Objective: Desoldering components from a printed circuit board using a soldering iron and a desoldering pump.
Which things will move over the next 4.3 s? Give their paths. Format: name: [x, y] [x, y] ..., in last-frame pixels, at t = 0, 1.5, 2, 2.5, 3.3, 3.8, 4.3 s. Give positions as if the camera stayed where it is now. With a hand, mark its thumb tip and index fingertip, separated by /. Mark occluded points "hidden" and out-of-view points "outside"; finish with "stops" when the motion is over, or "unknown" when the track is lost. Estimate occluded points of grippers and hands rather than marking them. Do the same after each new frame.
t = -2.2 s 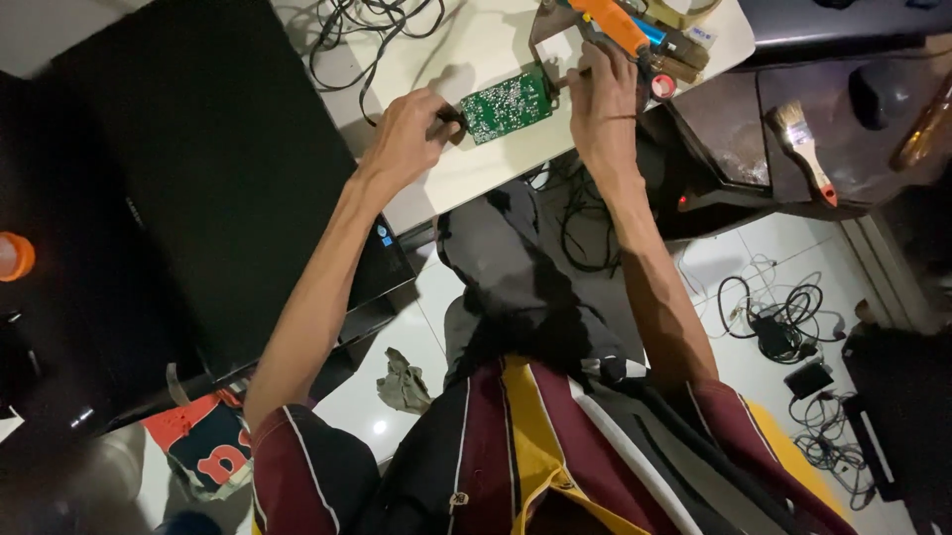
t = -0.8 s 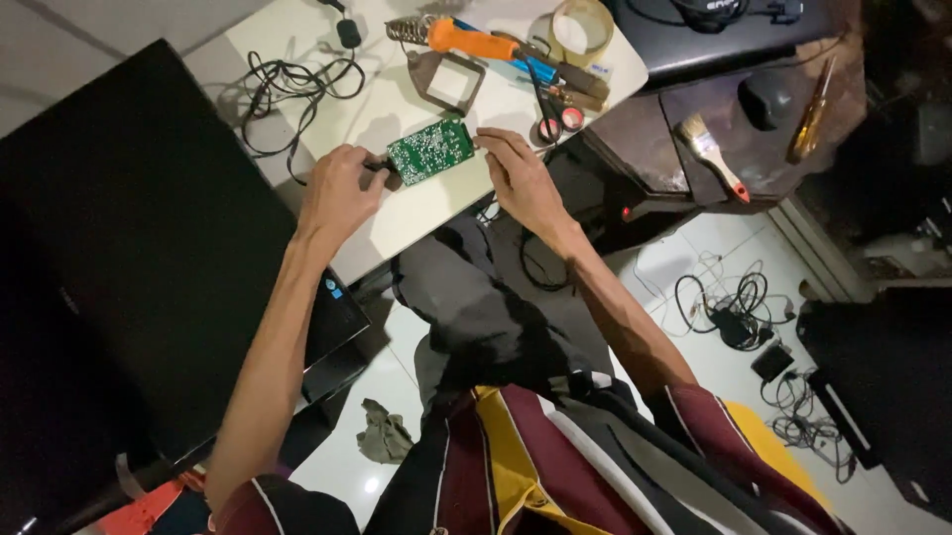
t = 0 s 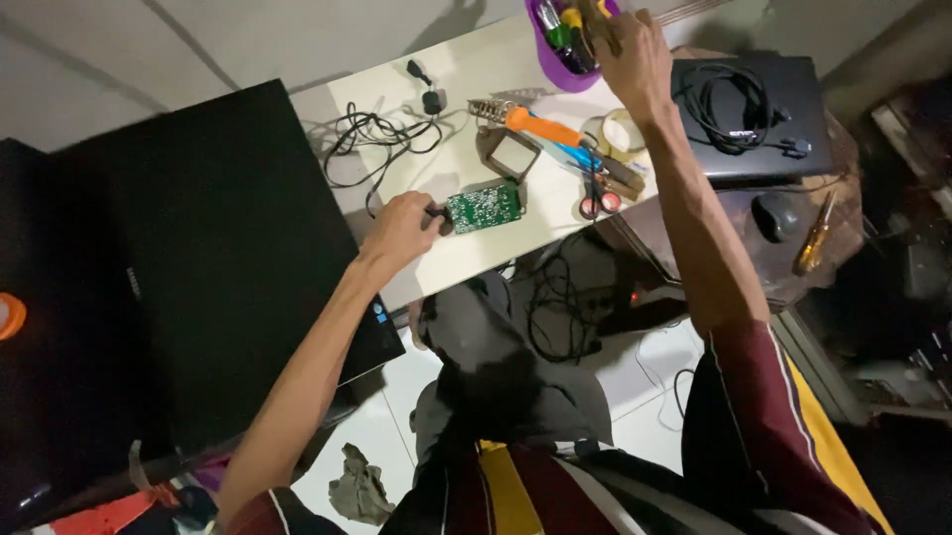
green circuit board with black cable: [483, 207] [490, 216] [488, 216] [478, 212] [474, 218] stops
yellow-handled pliers: [583, 18] hidden hidden hidden [438, 163] [425, 163] [423, 163]
left hand: [436, 223]/[431, 218] [445, 225]/[435, 229] [444, 224]/[438, 224] [435, 227]/[424, 227] [424, 233]/[427, 226] [422, 236]/[415, 226] [438, 250]/[405, 235]

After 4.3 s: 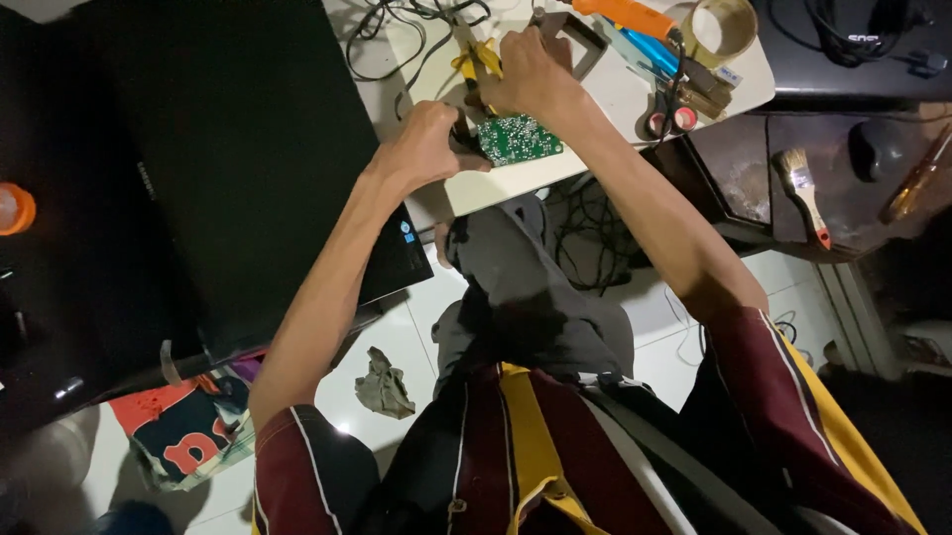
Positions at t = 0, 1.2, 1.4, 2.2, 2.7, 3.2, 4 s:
green circuit board with black cable: [519, 140] [518, 134] [517, 134] [516, 129] [521, 122] [529, 116] [529, 116]
left hand: [481, 172]/[446, 151] [480, 169]/[455, 137] [480, 168]/[453, 136] [443, 110]/[465, 71] [454, 104]/[462, 82] [497, 113]/[512, 117] [490, 115]/[491, 113]
right hand: [489, 87]/[514, 56] [573, 72]/[598, 46] [538, 153]/[549, 84] [541, 153]/[542, 84] [545, 146]/[550, 75] [516, 139]/[518, 118] [521, 121]/[522, 116]

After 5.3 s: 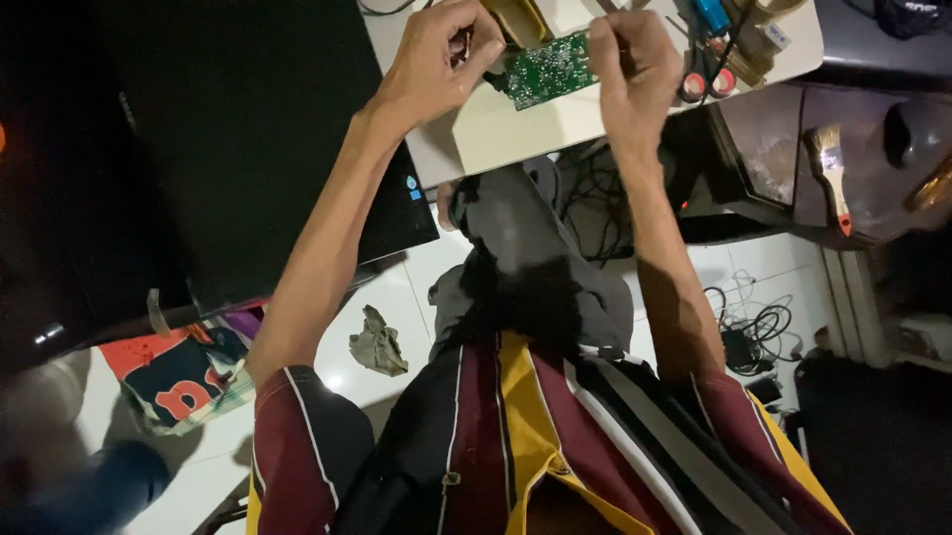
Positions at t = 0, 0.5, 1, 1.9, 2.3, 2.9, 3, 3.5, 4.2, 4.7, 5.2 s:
green circuit board with black cable: [550, 70] [548, 81] [565, 77] [573, 85] [571, 79] [568, 79] [568, 77] [559, 71] [558, 71] [564, 69] [568, 70]
left hand: [499, 51]/[494, 52] [481, 86]/[474, 67] [511, 89]/[499, 81] [536, 102]/[525, 95] [535, 98]/[520, 89] [535, 95]/[521, 86] [536, 94]/[521, 84] [520, 79]/[509, 72] [520, 82]/[509, 73] [536, 84]/[524, 80] [542, 87]/[532, 83]
right hand: [588, 43]/[588, 36] [561, 100]/[543, 50] [566, 91]/[586, 52] [583, 91]/[603, 58] [585, 89]/[604, 55] [579, 87]/[602, 53] [579, 87]/[602, 53] [571, 90]/[587, 46] [577, 88]/[586, 39] [577, 104]/[588, 28] [570, 98]/[589, 28]

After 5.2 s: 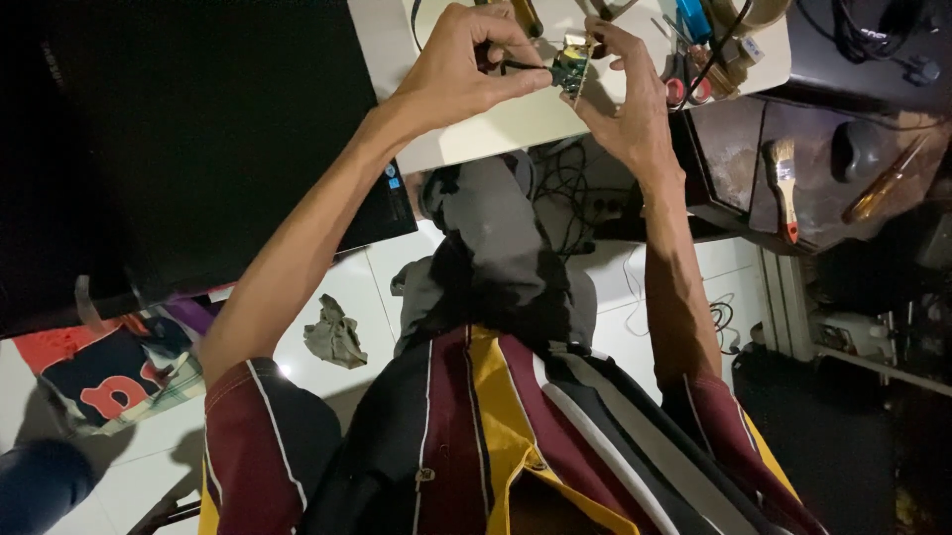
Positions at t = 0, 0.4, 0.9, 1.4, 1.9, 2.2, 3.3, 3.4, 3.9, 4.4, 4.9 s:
green circuit board with black cable: [573, 67] [570, 69] [571, 68] [571, 70] [543, 72] [539, 73] [551, 76] stops
orange soldering iron: hidden hidden hidden hidden hidden hidden hidden outside outside [750, 44] [644, 62]
left hand: [544, 81]/[534, 75] [511, 63]/[506, 53] [505, 64]/[494, 53] [516, 71]/[509, 58] [463, 72]/[455, 58] [461, 77]/[450, 56] [480, 51]/[477, 57] [480, 52]/[478, 58] [477, 67]/[475, 72] [465, 63]/[476, 60] [473, 73]/[473, 67]
right hand: [564, 96]/[594, 26] [560, 101]/[589, 35] [559, 102]/[586, 38] [560, 105]/[588, 39] [547, 105]/[541, 40] [543, 109]/[545, 43] outside/[694, 8] outside outside [731, 35]/[740, 31] [655, 59]/[629, 51]

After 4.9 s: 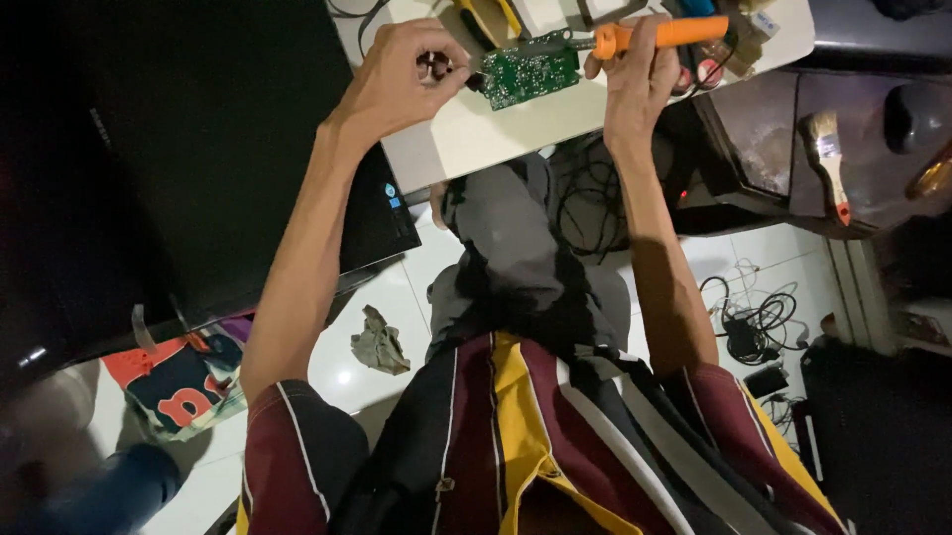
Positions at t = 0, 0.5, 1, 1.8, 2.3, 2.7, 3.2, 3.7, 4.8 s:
orange soldering iron: [640, 36] [639, 26] [619, 23] [608, 32] stops
right hand: [649, 31]/[623, 27] [640, 16]/[614, 21] [621, 13]/[601, 22] [609, 20]/[589, 27] stops

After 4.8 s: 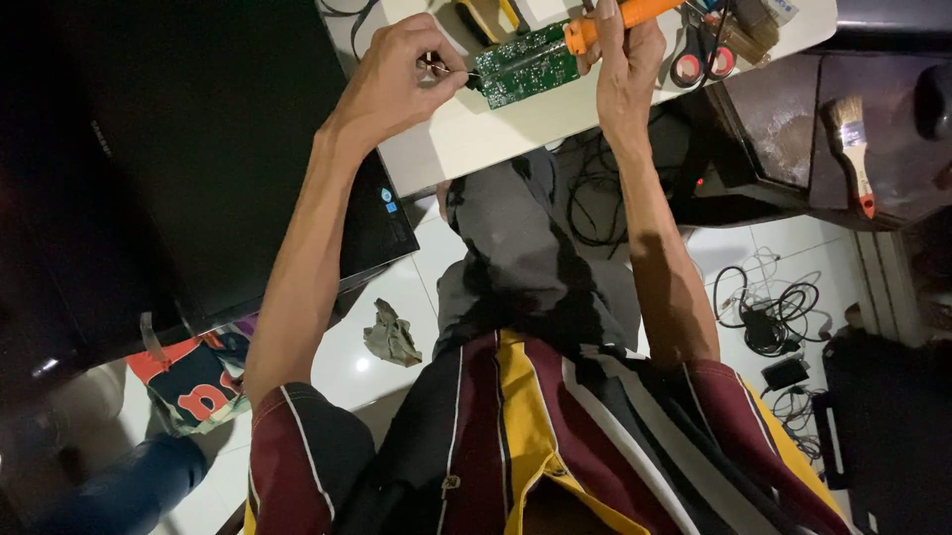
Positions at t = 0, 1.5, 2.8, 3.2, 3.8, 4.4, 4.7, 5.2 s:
right hand: [606, 12]/[589, 15] [609, 29]/[600, 34] stops

